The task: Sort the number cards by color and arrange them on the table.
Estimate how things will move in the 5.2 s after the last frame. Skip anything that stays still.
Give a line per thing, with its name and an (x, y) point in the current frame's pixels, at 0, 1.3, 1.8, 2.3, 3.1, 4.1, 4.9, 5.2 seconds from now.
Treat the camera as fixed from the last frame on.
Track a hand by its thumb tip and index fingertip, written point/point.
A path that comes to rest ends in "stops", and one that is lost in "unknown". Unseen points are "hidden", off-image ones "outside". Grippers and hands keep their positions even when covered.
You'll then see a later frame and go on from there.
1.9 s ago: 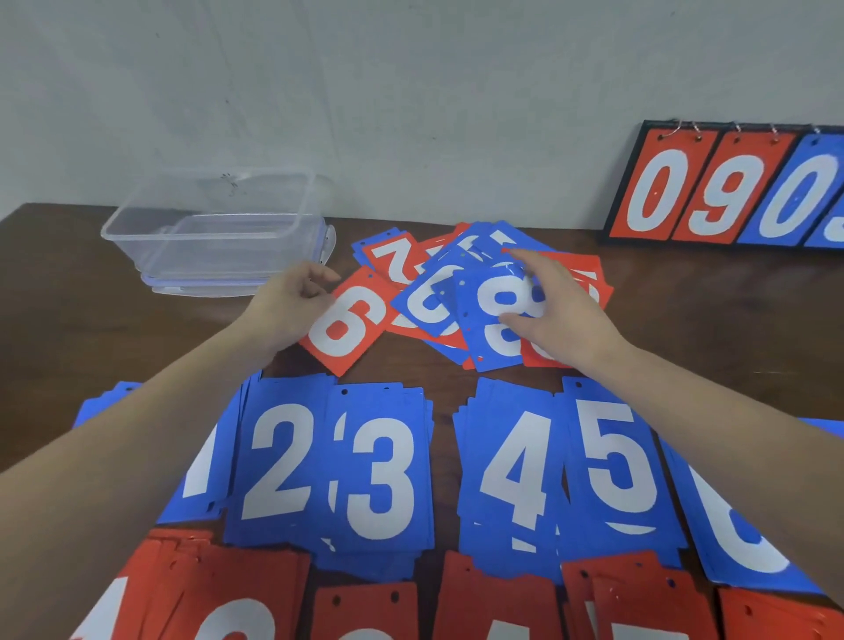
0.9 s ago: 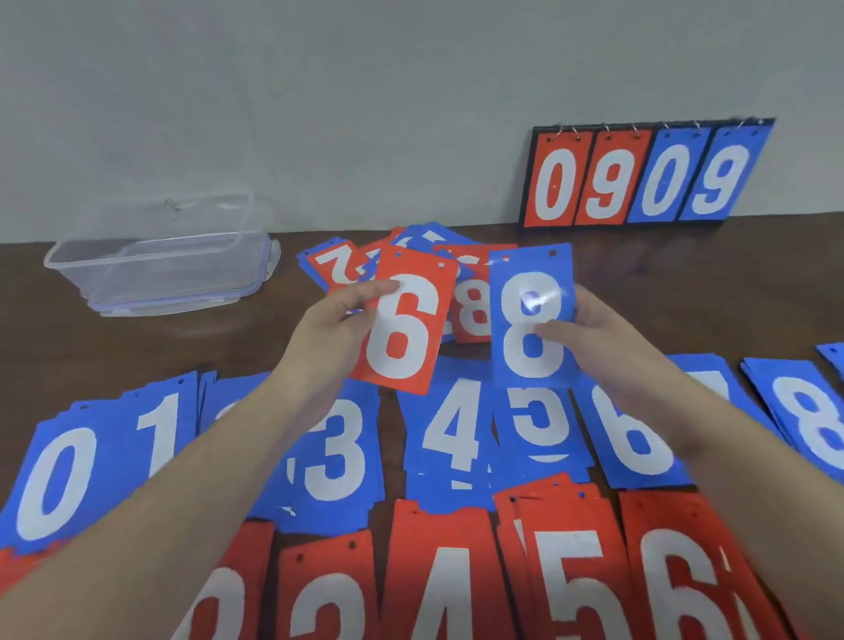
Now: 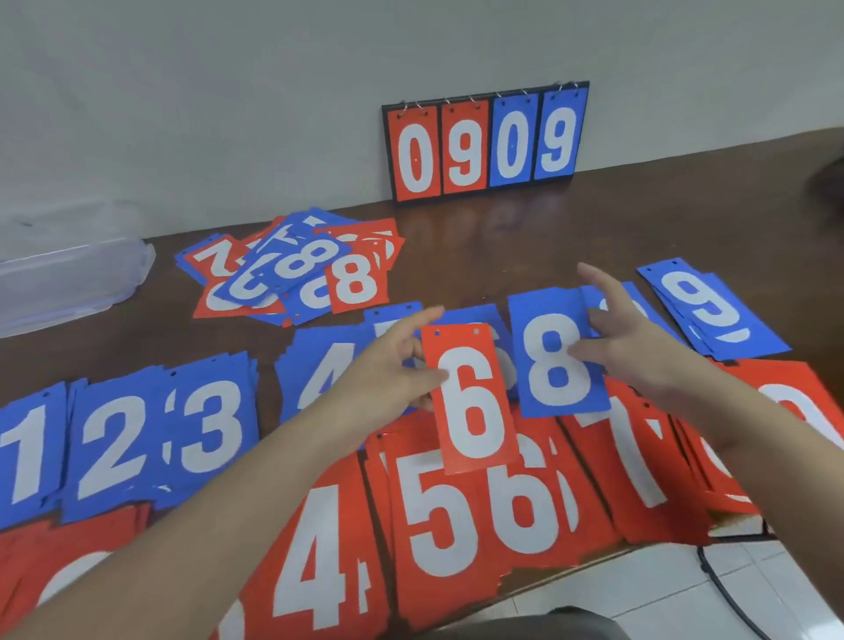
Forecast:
red 6 card: (470, 399) (534, 484) stops
blue 8 card: (557, 354) (619, 320) stops
blue 6 card: (251, 284) (251, 284) (251, 284) (251, 284) (254, 281) (259, 279) (253, 282) (227, 263)
blue 8 card: (305, 259) (305, 259) (305, 259) (305, 259) (318, 261) (324, 263) (321, 266) (330, 262)
left hand: (446, 374)/(446, 309) (486, 353)/(489, 341) (352, 325)/(352, 311) (244, 291)/(228, 271) (254, 303)/(245, 294) (261, 285)/(238, 257) (250, 292)/(219, 270) (223, 287)/(208, 268)
right hand: (569, 353)/(561, 278) (621, 300)/(615, 273) (478, 286)/(473, 276) (351, 278)/(346, 263) (293, 281)/(327, 246) (317, 291)/(322, 241) (335, 288)/(343, 222) (349, 269)/(347, 247)

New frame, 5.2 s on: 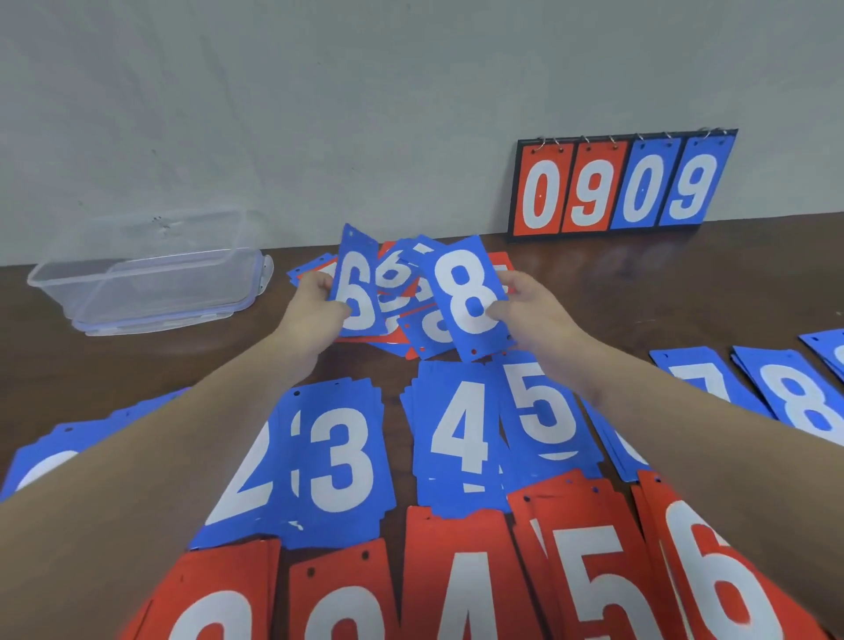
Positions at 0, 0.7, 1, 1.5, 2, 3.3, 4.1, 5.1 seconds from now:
blue 6 card: (356, 284) (511, 359) (597, 393) (714, 482) (692, 533) (634, 421) (642, 428) (642, 428)
blue 8 card: (467, 294) (636, 343) (694, 357) (744, 364) (755, 366) (822, 389) (781, 388) (781, 388)
left hand: (351, 308)/(339, 287) (500, 370)/(456, 281) (574, 395)/(560, 312) (681, 432)/(661, 398) (659, 467)/(640, 438) (626, 362)/(621, 335) (472, 332)/(469, 313) (408, 294)/(402, 275)
right hand: (488, 304)/(485, 280) (650, 368)/(657, 325) (713, 377)/(712, 325) (786, 367)/(790, 361) (802, 339)/(781, 351) outside/(829, 335) (634, 318)/(626, 318) (460, 302)/(449, 278)

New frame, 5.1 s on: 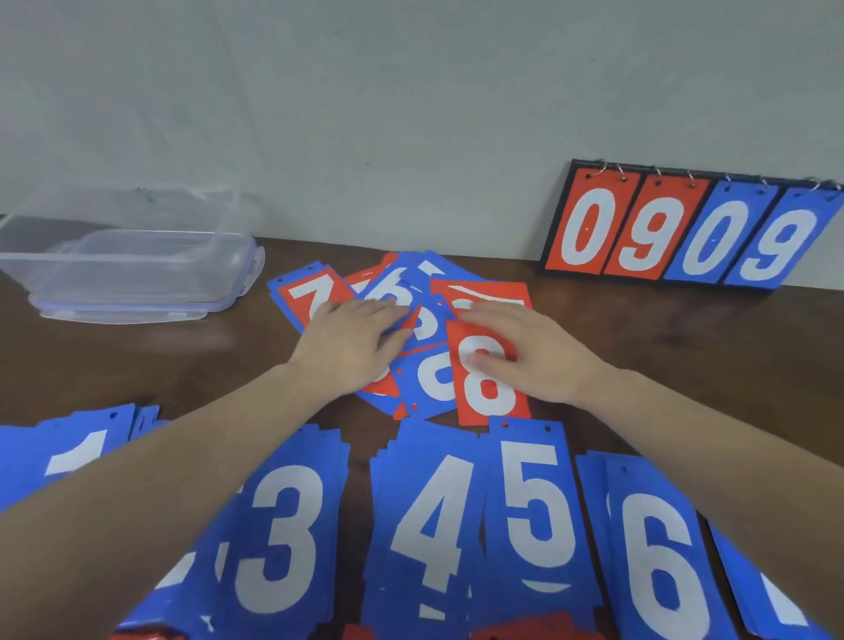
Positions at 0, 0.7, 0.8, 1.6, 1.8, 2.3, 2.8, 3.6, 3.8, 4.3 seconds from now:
blue 6 card: (392, 290) (366, 323) (366, 325) (360, 308) (387, 316) (492, 382) (612, 481) (822, 586) outside (651, 531)
red 8 card: (488, 373) (491, 345) (490, 345) (519, 327) (527, 339) (633, 425) (794, 536) outside outside outside
left hand: (407, 327)/(406, 298) (384, 345)/(370, 294) (381, 344)/(370, 298) (371, 319)/(362, 289) (379, 338)/(393, 293) (489, 377)/(496, 346) (595, 499)/(634, 440) (817, 566)/(779, 482) (824, 532)/(812, 455) (641, 507)/(636, 431)
right hand: (466, 352)/(459, 315) (480, 365)/(497, 300) (481, 366)/(496, 299) (503, 351)/(518, 291) (515, 365)/(531, 297) (638, 411)/(631, 361) (775, 519)/(768, 451) outside outside outside

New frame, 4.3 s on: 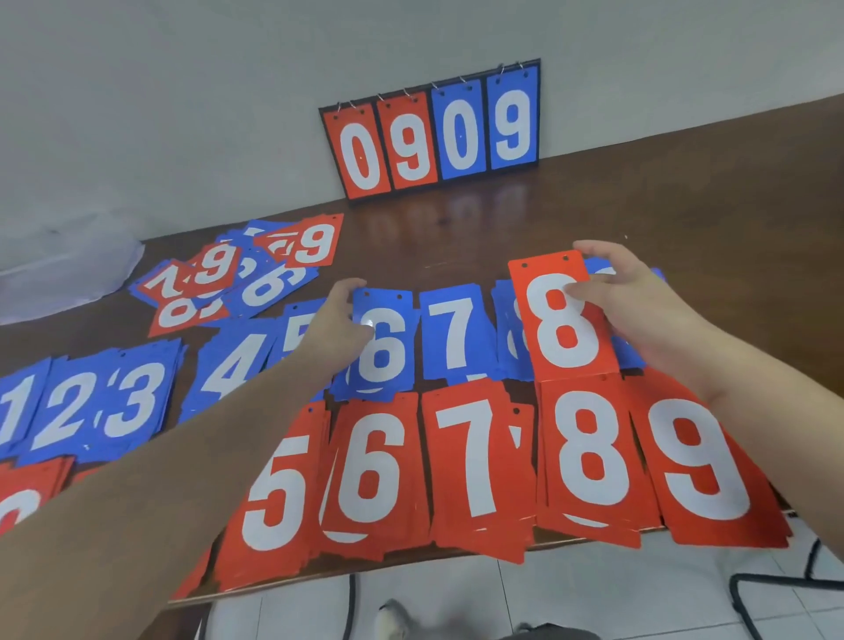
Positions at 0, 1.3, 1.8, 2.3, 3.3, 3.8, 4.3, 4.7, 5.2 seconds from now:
red 8 card: (562, 317) (597, 448) stops
red 6 card: (215, 264) (215, 264) (215, 264) (199, 263) (171, 277) (158, 250) (203, 270) (235, 314) (279, 356)
blue 9 card: (266, 286) (266, 286) (266, 286) (257, 283) (248, 276) (281, 249) (280, 287) (352, 303) (444, 328)
left hand: (369, 329)/(363, 282) (275, 322)/(281, 300) (160, 315)/(162, 298) (201, 289)/(209, 268) (179, 287)/(166, 258) (172, 284)/(142, 222) (181, 289)/(162, 265) (199, 283)/(209, 274) (249, 317)/(252, 295)
right hand: (564, 286)/(570, 247) (433, 321)/(433, 309) (292, 287)/(288, 278) (245, 292)/(256, 278) (238, 290)/(258, 254) (281, 268)/(295, 208) (299, 278)/(298, 277) (370, 288)/(376, 291) (452, 290)/(448, 280)

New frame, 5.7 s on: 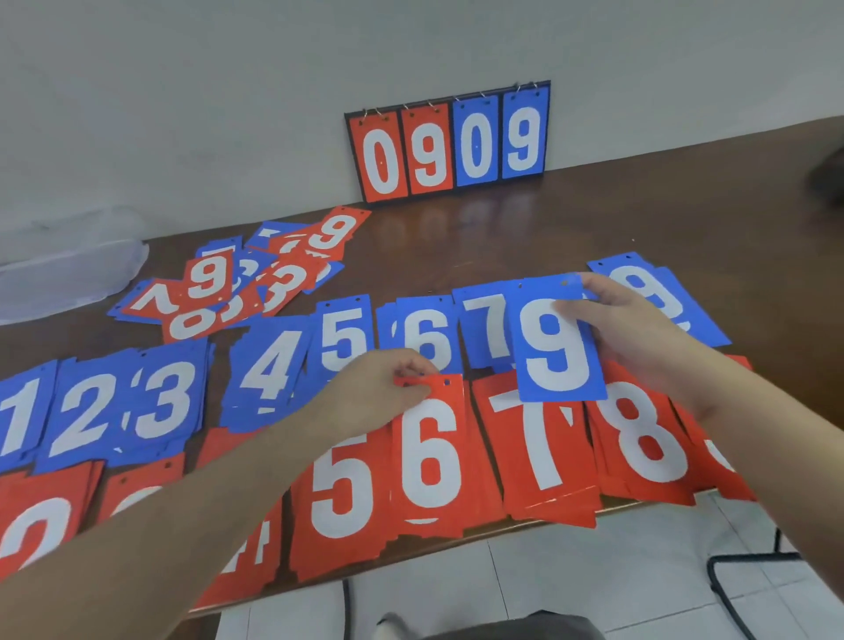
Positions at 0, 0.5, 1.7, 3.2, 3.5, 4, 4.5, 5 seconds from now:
blue 9 card: (555, 340) (639, 302) (646, 297) stops
red 6 card: (207, 277) (207, 277) (207, 277) (210, 272) (214, 272) (208, 259) (220, 263) (298, 327)
red 3 card: (282, 285) (282, 285) (282, 285) (289, 262) (293, 252) (317, 251) (330, 273) (409, 299)
left hand: (427, 385)/(439, 379) (480, 323)/(489, 315) (256, 294)/(258, 290) (212, 284)/(205, 260) (222, 287)/(202, 259) (211, 275)/(193, 247) (223, 299)/(205, 251) (249, 314)/(249, 305)
right hand: (552, 302)/(548, 291) (650, 267)/(641, 263) (381, 259)/(378, 247) (279, 282)/(289, 233) (289, 274)/(293, 229) (308, 270)/(315, 224) (344, 301)/(339, 258) (434, 328)/(413, 282)

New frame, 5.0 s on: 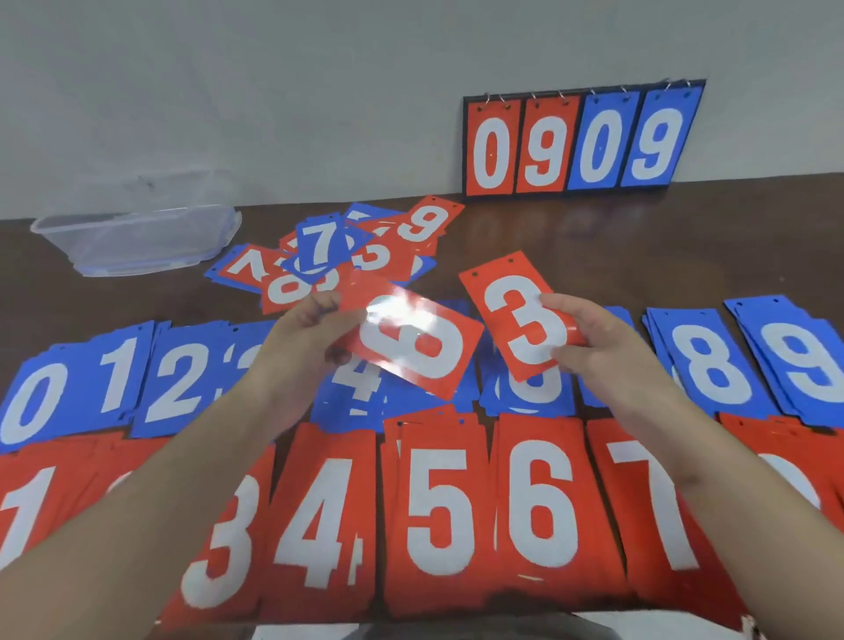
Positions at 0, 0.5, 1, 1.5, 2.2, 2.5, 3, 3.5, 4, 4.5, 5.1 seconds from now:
red 6 card: (409, 334) (521, 476) (538, 487) stops
red 3 card: (524, 317) (595, 360) (596, 355) (371, 400) (254, 504) (236, 498) stops
blue 7 card: (319, 243) (319, 243) (319, 243) (319, 243) (319, 243) (319, 243) (319, 243) (322, 246) (318, 260) (324, 265) (314, 235)
left hand: (361, 313)/(362, 303) (515, 402)/(524, 390) (521, 418)/(519, 391) (207, 435)/(215, 427) (71, 479)/(79, 473) (103, 431)/(111, 425) (267, 296)/(273, 286) (321, 264)/(298, 235) (319, 261)/(308, 244) (327, 270)/(302, 241) (306, 244)/(291, 213)
right hand: (551, 354)/(536, 300) (630, 372)/(632, 328) (624, 377)/(614, 350) (381, 419)/(390, 355) (229, 473)/(229, 437) (249, 442)/(250, 398) (374, 288)/(373, 268) (394, 245)/(389, 233) (411, 234)/(431, 228) (417, 244)/(437, 204) (414, 247)/(418, 210)

